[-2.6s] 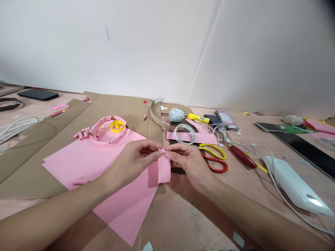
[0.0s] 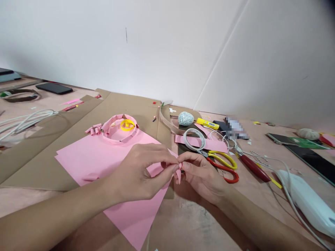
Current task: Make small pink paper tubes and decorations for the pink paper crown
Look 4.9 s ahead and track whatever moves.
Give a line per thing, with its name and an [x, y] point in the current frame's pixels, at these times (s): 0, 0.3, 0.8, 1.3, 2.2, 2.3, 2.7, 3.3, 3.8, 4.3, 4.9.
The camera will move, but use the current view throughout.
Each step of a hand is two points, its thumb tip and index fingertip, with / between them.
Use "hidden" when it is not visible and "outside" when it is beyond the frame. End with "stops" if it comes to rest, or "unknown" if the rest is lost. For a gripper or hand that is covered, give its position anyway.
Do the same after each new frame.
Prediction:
pink paper strip rolled into a tube: [178, 172] [179, 171] [178, 164] [176, 162] [176, 157] [176, 157] [175, 156] [174, 152] [176, 156] [174, 157] [174, 162]
left hand: [177, 165]/[183, 174] [173, 164]/[179, 175] [184, 173]/[186, 158] [171, 161]/[183, 160] [171, 152]/[176, 158] [172, 152]/[176, 158] [172, 153]/[177, 159] [175, 153]/[177, 151] [176, 153]/[177, 159] [175, 158]/[177, 162] [170, 162]/[180, 167]
right hand: [181, 164]/[178, 162] [181, 163]/[178, 162] [182, 160]/[182, 156] [180, 159]/[180, 155] [180, 157]/[178, 154] [179, 159]/[177, 154] [177, 159]/[177, 157] [179, 155]/[179, 157] [175, 160]/[172, 157] [177, 156]/[169, 154] [175, 166]/[168, 157]

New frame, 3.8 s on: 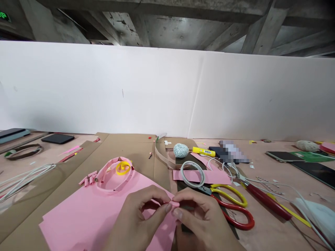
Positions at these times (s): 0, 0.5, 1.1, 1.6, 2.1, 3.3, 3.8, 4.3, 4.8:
pink paper strip rolled into a tube: [174, 205] [173, 206] [174, 214] [173, 217] [175, 213] [171, 203] [170, 197] [170, 199] [151, 189]
left hand: [174, 202]/[176, 209] [173, 209]/[176, 213] [169, 215]/[180, 220] [169, 214]/[184, 216] [169, 210]/[181, 213] [174, 203]/[178, 204] [172, 198]/[174, 195] [173, 198]/[176, 198] [171, 216]/[184, 212]
right hand: [174, 211]/[172, 206] [175, 205]/[169, 201] [174, 220]/[167, 207] [171, 228]/[168, 212] [173, 221]/[169, 207] [177, 209]/[172, 208] [181, 202]/[178, 201] [180, 201]/[177, 201] [169, 219]/[167, 210]

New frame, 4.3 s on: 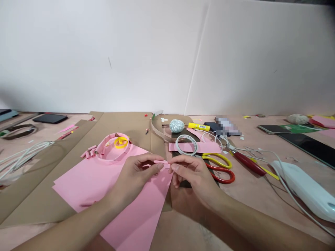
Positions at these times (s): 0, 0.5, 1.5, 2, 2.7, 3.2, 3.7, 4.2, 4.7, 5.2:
pink paper strip rolled into a tube: [162, 164] [145, 156] [102, 138] [104, 167] [107, 215] [110, 230] [110, 244] outside outside outside
thin dark wire: hidden hidden hidden hidden hidden [152, 237] outside [118, 250] [149, 223] [151, 210]
left hand: [165, 163]/[168, 163] [164, 176]/[175, 173] [111, 144]/[109, 141] unknown
right hand: [171, 165]/[169, 165] [161, 178]/[160, 173] [163, 179]/[161, 180] [188, 185]/[183, 191] [191, 160]/[190, 167] outside outside outside/[144, 238] [139, 203]/[139, 215] [143, 176]/[144, 151]

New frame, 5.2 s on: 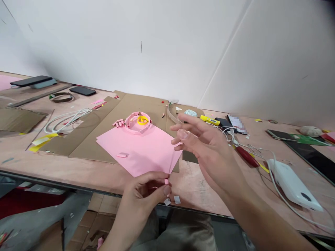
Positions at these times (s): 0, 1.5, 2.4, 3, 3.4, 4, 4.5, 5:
pink paper strip rolled into a tube: [166, 182] [165, 176] [163, 173] [160, 173] [161, 173] [162, 172] [158, 170] [147, 161]
thin dark wire: [172, 159] [159, 154] [153, 157] [138, 158] [149, 159] [152, 158] [151, 161] [153, 169]
left hand: [172, 186]/[170, 180] [166, 174]/[164, 169] [164, 171]/[161, 166] [162, 172]/[157, 172] [162, 170]/[160, 169] [162, 169]/[161, 167] [158, 167]/[158, 164] [148, 159]/[145, 150]
right hand: [183, 127]/[179, 118] [168, 189]/[167, 193] [167, 182]/[166, 185] [166, 181]/[166, 184] [168, 182]/[166, 182] [173, 182]/[166, 182] [172, 181]/[168, 185] [175, 190]/[171, 198]

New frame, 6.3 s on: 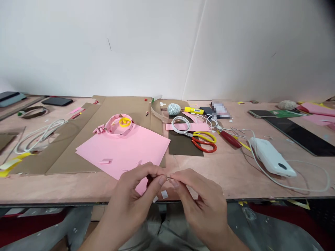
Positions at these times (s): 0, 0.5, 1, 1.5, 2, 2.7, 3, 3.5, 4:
pink paper strip rolled into a tube: hidden hidden hidden hidden [129, 169] [139, 175] [154, 172] [162, 171] [162, 175]
thin dark wire: [147, 176] [162, 178] [136, 177] [138, 174] [174, 145] [162, 147] [154, 149] [160, 139] [166, 144]
left hand: [165, 176]/[167, 185] [165, 174]/[165, 183] [156, 181]/[159, 181] [159, 182]/[175, 173] [131, 173]/[133, 169] [134, 182]/[143, 172] [155, 180]/[158, 164] [165, 176]/[168, 166] [164, 176]/[165, 173]
right hand: [175, 183]/[166, 180] [167, 186]/[159, 184] [157, 185]/[150, 196] [163, 183]/[160, 186] [181, 162]/[181, 162] [170, 166]/[171, 168] [168, 169]/[169, 169] [168, 169]/[170, 169] [170, 172]/[173, 172]

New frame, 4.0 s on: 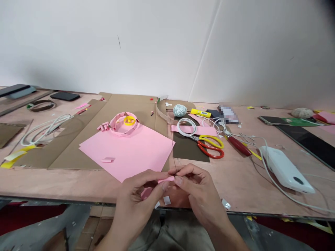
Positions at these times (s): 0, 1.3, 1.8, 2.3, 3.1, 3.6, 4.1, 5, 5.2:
pink paper strip rolled into a tube: [166, 180] [163, 176] [162, 172] [161, 174] [139, 160] [140, 161] [141, 160] [138, 157] [136, 157]
thin dark wire: [172, 146] [175, 159] [171, 157] [159, 149] hidden hidden [182, 185] [169, 183] [170, 180]
left hand: [169, 181]/[170, 178] [166, 179]/[167, 177] [160, 172]/[163, 170] [164, 176]/[166, 175] [137, 158]/[137, 154] [139, 158]/[140, 154] [141, 158]/[141, 154] [141, 156]/[138, 148] [139, 157]/[136, 147]
right hand: [175, 178]/[179, 178] [173, 179]/[175, 179] [172, 178]/[170, 172] [174, 178]/[173, 168] unknown

